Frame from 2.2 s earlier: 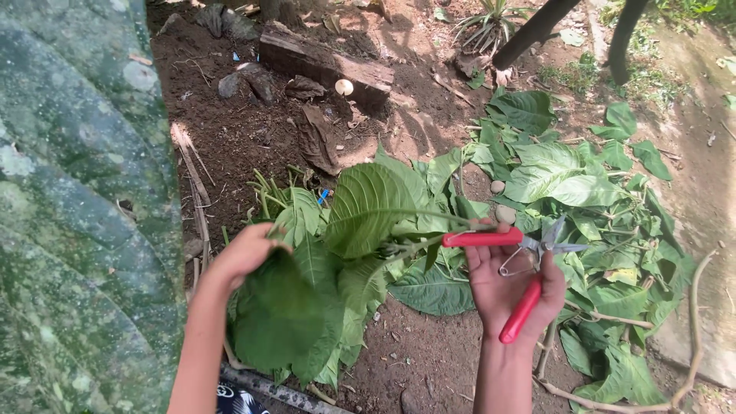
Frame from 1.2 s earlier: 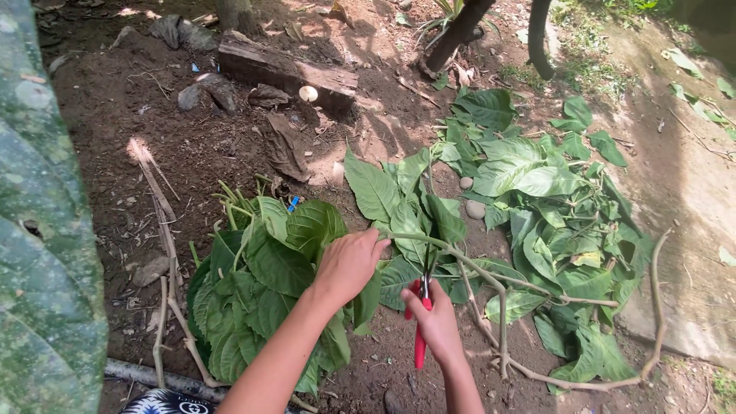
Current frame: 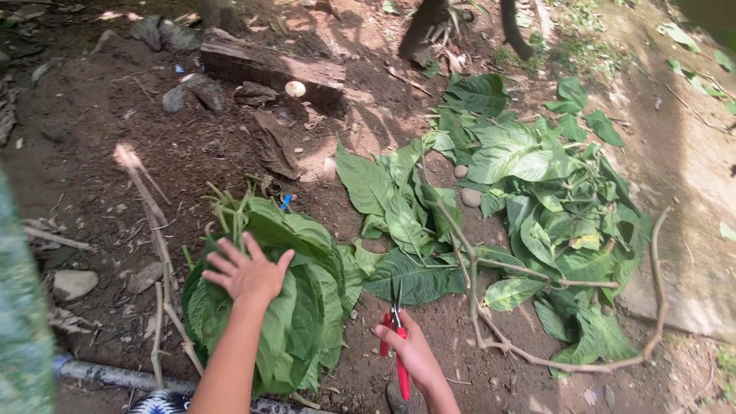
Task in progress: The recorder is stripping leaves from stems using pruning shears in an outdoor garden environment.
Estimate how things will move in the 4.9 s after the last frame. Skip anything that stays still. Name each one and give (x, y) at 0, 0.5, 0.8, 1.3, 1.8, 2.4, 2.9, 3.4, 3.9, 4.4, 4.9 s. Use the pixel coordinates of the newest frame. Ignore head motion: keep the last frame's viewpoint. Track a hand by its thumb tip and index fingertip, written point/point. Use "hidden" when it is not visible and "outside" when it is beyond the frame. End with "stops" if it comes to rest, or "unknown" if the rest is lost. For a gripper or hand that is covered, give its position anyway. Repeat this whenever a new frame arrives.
red-handled pruning shears: (396, 328) (442, 389) (456, 382) (430, 353) (400, 346) (400, 349) (429, 366) (424, 379) (432, 366) (451, 363) (452, 339)
long curved woody branch: (661, 293) (661, 293) (678, 309) (676, 292) (664, 296) (665, 297) (657, 301) (636, 293) (658, 293) (684, 292) (660, 302)
thin greenish stem piece: (456, 235) (456, 235) (424, 261) (380, 244) (362, 221) (360, 224) (377, 239) (360, 347) (359, 287) (395, 275) (473, 217)
straight bare stem piece: hidden hidden hidden (473, 271) (456, 268) (453, 266) (444, 260) (408, 257) (419, 257) (435, 258) (456, 279)
forked woody stem piece: (563, 366) (563, 366) (569, 351) (562, 344) (557, 346) (562, 347) (557, 357) (521, 356) (542, 355) (576, 358) (555, 363)
left hand: (290, 250)/(241, 232) (479, 296)/(496, 277) (447, 331)/(442, 325) (424, 323)/(419, 322) (403, 313)/(401, 305) (402, 310)/(403, 305) (439, 300)/(444, 290) (424, 329)/(409, 323) (422, 329)/(412, 320) (438, 319)/(434, 321) (452, 238)/(460, 222)
right hand: (379, 329)/(381, 321) (437, 397)/(426, 385) (452, 379)/(434, 370) (424, 350)/(411, 357) (394, 338)/(383, 351) (394, 339)/(384, 353) (424, 358)/(407, 357) (421, 383)/(404, 382) (426, 360)/(420, 375) (444, 353)/(436, 363) (442, 333)/(433, 329)

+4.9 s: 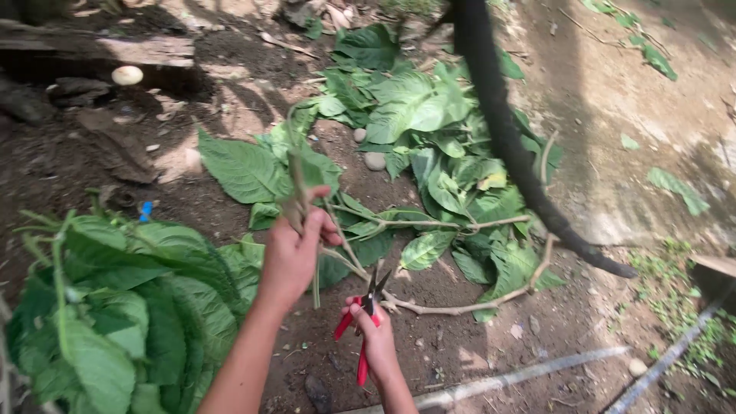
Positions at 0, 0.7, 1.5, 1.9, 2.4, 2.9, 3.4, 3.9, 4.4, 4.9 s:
red-handled pruning shears: (368, 308) (245, 356) (310, 284) (361, 270) (392, 303) (386, 338) (390, 283) (292, 249) (316, 245) (300, 306)
long curved woody branch: (547, 236) (547, 236) (547, 236) (543, 204) (544, 216) (534, 222) (558, 213) (546, 199) (536, 200) (520, 204)
thin greenish stem piece: (299, 190) outside outside stops
pale wrinkled leaf sprig: hidden hidden hidden (299, 149) (288, 129) (171, 205) (160, 249) (146, 251) outside (135, 373)
large dark green oval leaf: hidden (304, 173) (304, 173) (321, 161) (320, 176) (295, 219) (316, 243) (353, 253) (357, 252) (366, 297)
straight bare stem piece: (345, 244) (345, 244) (345, 244) (349, 224) (355, 246) (355, 305) (379, 267) (360, 303) (350, 305) (283, 259)
forked woody stem piece: (466, 308) (466, 308) (466, 308) (468, 293) (482, 319) (468, 337) (484, 298) (467, 314) (471, 317) (462, 316)
left hand: (320, 212)/(329, 191) (28, 365)/(45, 351) (289, 284)/(273, 292) (321, 314)/(315, 309) (308, 276)/(309, 254) (254, 192)/(271, 186) (287, 238)/(293, 238) (291, 268)/(306, 256) (282, 333)/(284, 328) (230, 284)/(233, 272)
right hand: (355, 306)/(350, 303) (244, 384)/(224, 365) (313, 286)/(280, 285) (350, 277)/(364, 268) (376, 310)/(386, 310) (380, 351)/(385, 344) (371, 286)/(384, 280) (287, 265)/(250, 258) (322, 252)/(284, 240) (293, 323)/(287, 313)

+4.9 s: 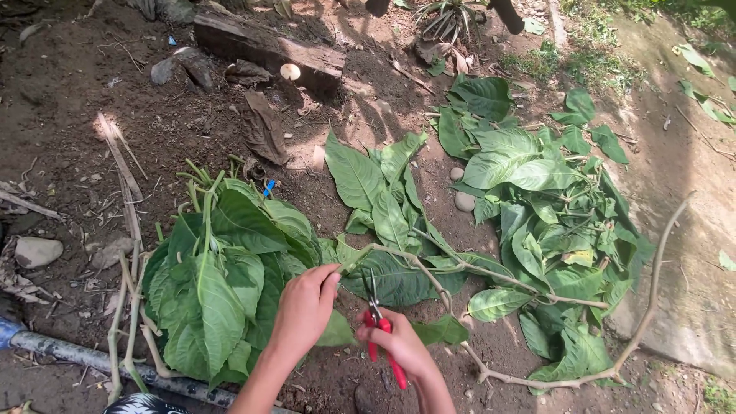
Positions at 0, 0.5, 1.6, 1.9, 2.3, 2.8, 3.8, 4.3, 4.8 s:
red-handled pruning shears: (375, 316) (377, 297) (436, 360) (424, 355) (411, 343) (405, 334) (361, 323) (417, 324) (437, 347)
long curved woody branch: (653, 293) (668, 307) (668, 307) (668, 307) (668, 307) (668, 307) (668, 307) (638, 307) (645, 330)
pale wrinkled leaf sprig: (322, 322) (304, 338) (230, 327) stops
large dark green oval leaf: (440, 330) (444, 322) (444, 322) (385, 293) (374, 315) (375, 333) (268, 239) (265, 264) (265, 264)
straight bare stem piece: (425, 270) (456, 280) (456, 280) (456, 280) (456, 280) (456, 280) (456, 280) (407, 264) (415, 248)
forked woody stem piece: (552, 384) (558, 390) (558, 390) (558, 390) (558, 390) (558, 390) (558, 390) (531, 398) (528, 399)
left hand: (334, 275)/(336, 265) (324, 282)/(331, 279) (392, 313)/(388, 290) (363, 278)/(359, 274) (338, 300)/(335, 297) (334, 333)/(333, 328) (233, 260)/(223, 262) (341, 306)/(347, 298) (423, 315)/(413, 302)
right hand: (367, 330)/(359, 318) (363, 299)/(363, 305) (427, 361)/(418, 355) (417, 358)/(406, 351) (405, 346)/(390, 347) (401, 336)/(390, 342) (352, 329)/(340, 317) (414, 320)/(412, 318) (429, 355)/(426, 335)

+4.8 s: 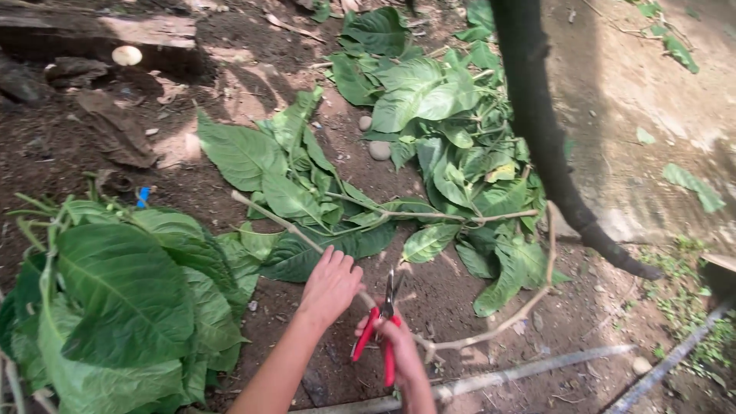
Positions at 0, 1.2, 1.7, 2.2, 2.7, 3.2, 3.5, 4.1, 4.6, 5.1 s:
red-handled pruning shears: (385, 314) (367, 347) (351, 322) (248, 327) (263, 355) (406, 301) (449, 330) (456, 327) (422, 309) (399, 344)
long curved woody branch: (551, 253) (547, 229) (534, 244) (534, 244) (534, 244) (534, 244) (583, 220) (652, 215) (544, 257) (508, 260)
straight bare stem piece: (299, 236) (290, 229) (332, 242) outside outside hidden hidden hidden hidden hidden
forked woody stem piece: (471, 340) (462, 318) (444, 333) (444, 333) (444, 333) (444, 333) (430, 317) (413, 284) (336, 274) (294, 193)
left hand: (362, 288)/(350, 278) (355, 264)/(337, 265) (336, 255)/(327, 246) (220, 308)/(198, 284) (87, 359)/(45, 353) (367, 314)/(368, 299) (402, 336)/(409, 311) (322, 259)/(318, 251) (359, 288)/(360, 280) (343, 228)/(343, 225)
right hand: (378, 324)/(374, 305) (358, 334)/(351, 348) (334, 331)/(329, 312) (225, 348)/(225, 328) (244, 371)/(239, 354) (406, 295)/(380, 290) (440, 328)/(431, 326) (454, 318)/(440, 315) (409, 313)/(403, 290) (387, 347)/(389, 328)

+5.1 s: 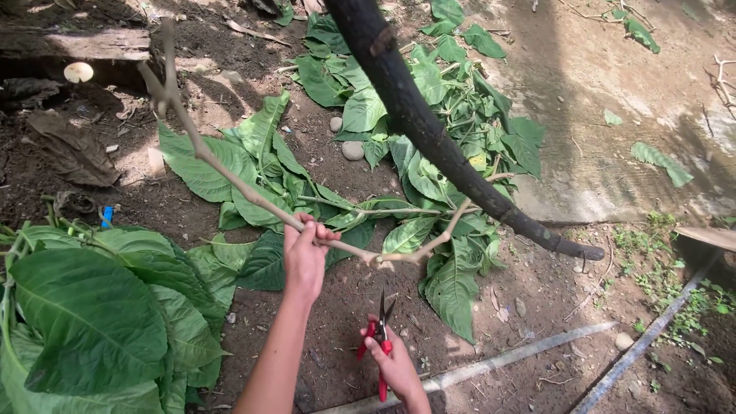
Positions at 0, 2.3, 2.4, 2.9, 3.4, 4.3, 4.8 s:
red-handled pruning shears: (379, 335) hidden (308, 365) (319, 353) (305, 330) (385, 310) (382, 322)
long curved woody branch: (446, 236) (383, 266) (382, 261) (389, 259) (389, 259) (389, 259) (418, 252)
forked woody stem piece: (247, 190) (338, 204) (305, 199) (308, 200) outside outside outside
left hand: (310, 224)/(311, 221) (319, 270)/(316, 264) (305, 263)/(302, 259) (287, 269)/(282, 262) outside (332, 313)/(337, 295) (341, 319)/(337, 310)

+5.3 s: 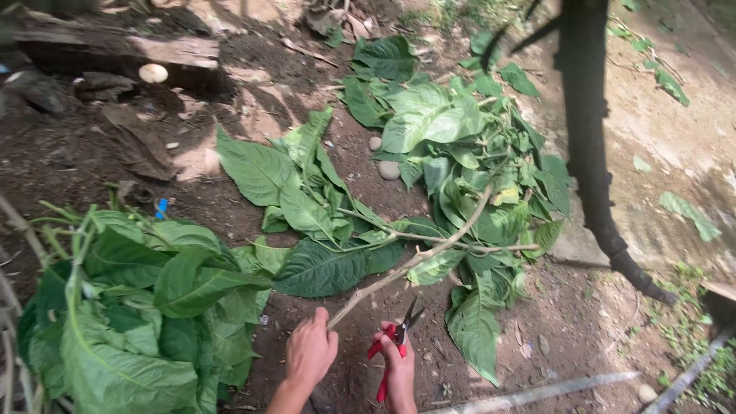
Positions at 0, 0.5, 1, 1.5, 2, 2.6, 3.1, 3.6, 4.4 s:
red-handled pruning shears: (397, 336) (345, 330) (323, 328) (327, 328) (336, 330) (379, 348) (400, 359) (446, 326) (474, 345)
long curved woody branch: (420, 259) (92, 193) (92, 279) (66, 217) stops
large dark green oval leaf: (205, 283) (205, 283) (205, 283) (234, 295) (213, 285) (179, 301) stops
leafy branch: (398, 235) (398, 235) (398, 235) (398, 235) (398, 235) (398, 235) (420, 244) (462, 280) (467, 289)
left hand: (326, 332)/(321, 323) (102, 363)/(69, 338) (104, 386)/(66, 380) (195, 310)/(199, 289) (190, 278)/(201, 232) (326, 319)/(327, 296) (333, 317)/(332, 297) (425, 374)/(435, 369) (379, 308)/(382, 300)
right hand: (385, 337)/(384, 326) (333, 336)/(329, 322) (308, 340)/(306, 329) (313, 338)/(313, 329) (323, 336)/(322, 327) (370, 346)/(365, 346) (392, 358)/(385, 358) (431, 326)/(424, 320) (454, 342)/(457, 331)

